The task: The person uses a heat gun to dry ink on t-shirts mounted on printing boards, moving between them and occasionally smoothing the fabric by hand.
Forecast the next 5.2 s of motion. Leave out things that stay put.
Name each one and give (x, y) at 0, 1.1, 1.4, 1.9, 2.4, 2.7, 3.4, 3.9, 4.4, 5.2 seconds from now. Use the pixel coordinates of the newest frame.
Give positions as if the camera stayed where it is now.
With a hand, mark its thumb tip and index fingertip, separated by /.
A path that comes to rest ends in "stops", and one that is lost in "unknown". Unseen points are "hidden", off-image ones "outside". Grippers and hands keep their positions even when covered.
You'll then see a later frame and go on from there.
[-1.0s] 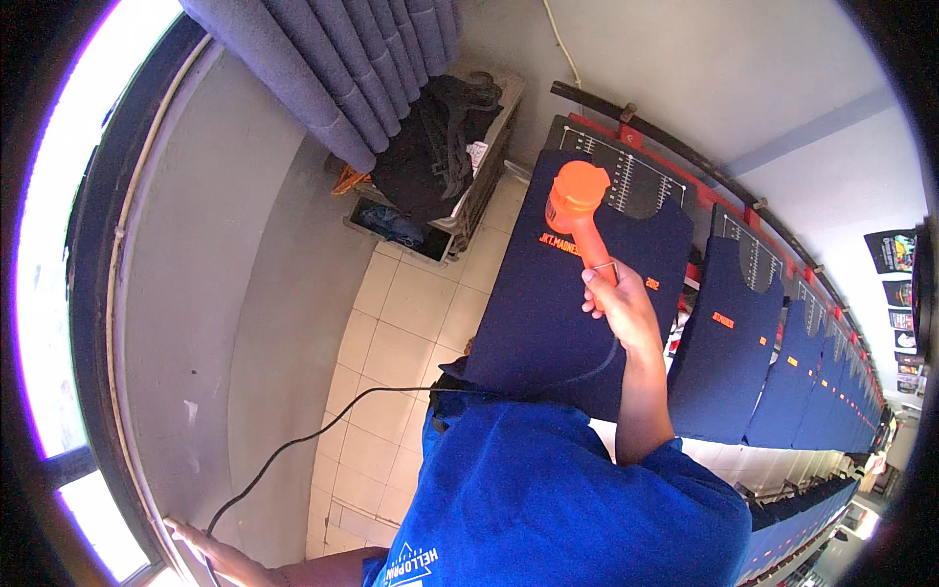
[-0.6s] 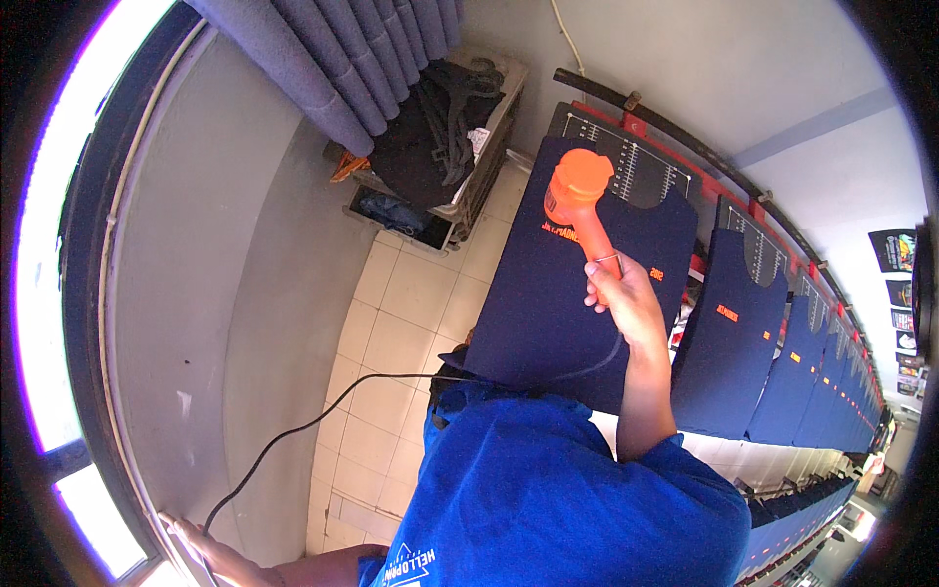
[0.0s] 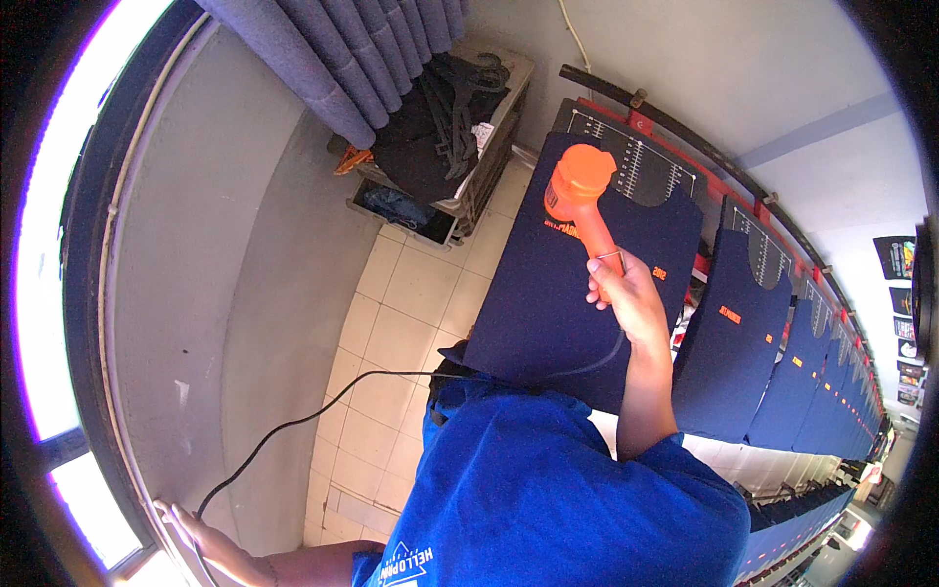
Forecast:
orange heat gun with black cord: (581, 197) (597, 206) (601, 208) (606, 212) (613, 215) (618, 218) (623, 221) (624, 224) (624, 226) (550, 189)
right hand: (591, 260)/(589, 265) (608, 268)/(605, 271) (610, 270)/(609, 275) (617, 274)/(616, 277) (623, 275)/(620, 279) (628, 278)/(624, 281) (633, 280)/(630, 282) (631, 284)/(629, 287) (636, 285)/(633, 289) (576, 234)/(574, 235)

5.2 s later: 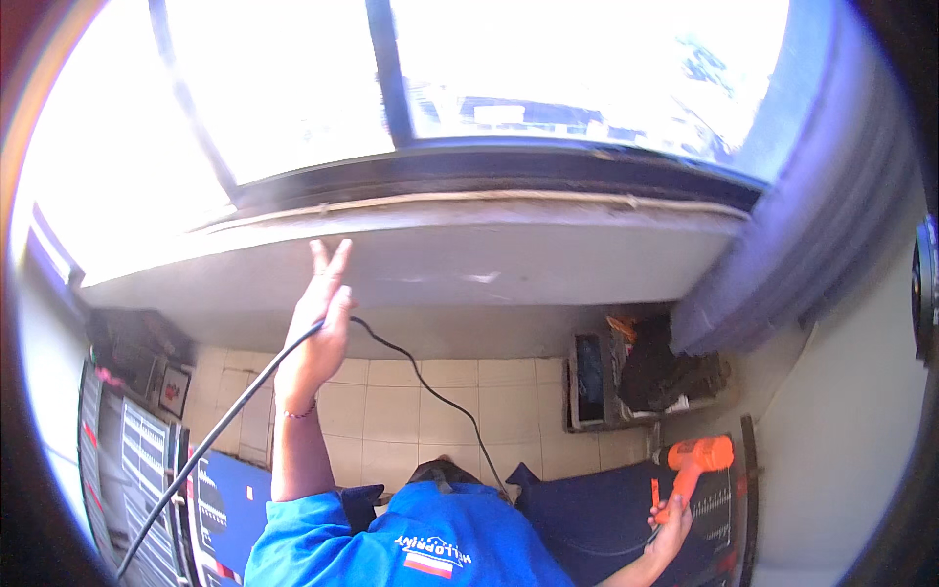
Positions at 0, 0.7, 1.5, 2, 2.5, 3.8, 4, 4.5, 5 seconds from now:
orange heat gun with black cord: (694, 462) (391, 370) (255, 423) (228, 392) (190, 378) (204, 374) (203, 377) (199, 386) (196, 394)
left hand: (343, 292)/(345, 243) (300, 414)/(316, 410) (266, 413)/(266, 409) (243, 387)/(242, 385) (198, 382)/(201, 378) (193, 364)/(201, 364) (196, 359)/(204, 360) (199, 360)/(207, 361) (187, 378)/(196, 378)
right hand: (679, 493)/(673, 494) (401, 431)/(403, 413) (317, 396)/(315, 377) (316, 320)/(322, 303) (277, 289)/(288, 270) (278, 272)/(291, 255) (291, 277)/(306, 261) (285, 289)/(300, 275) (190, 351)/(191, 344)

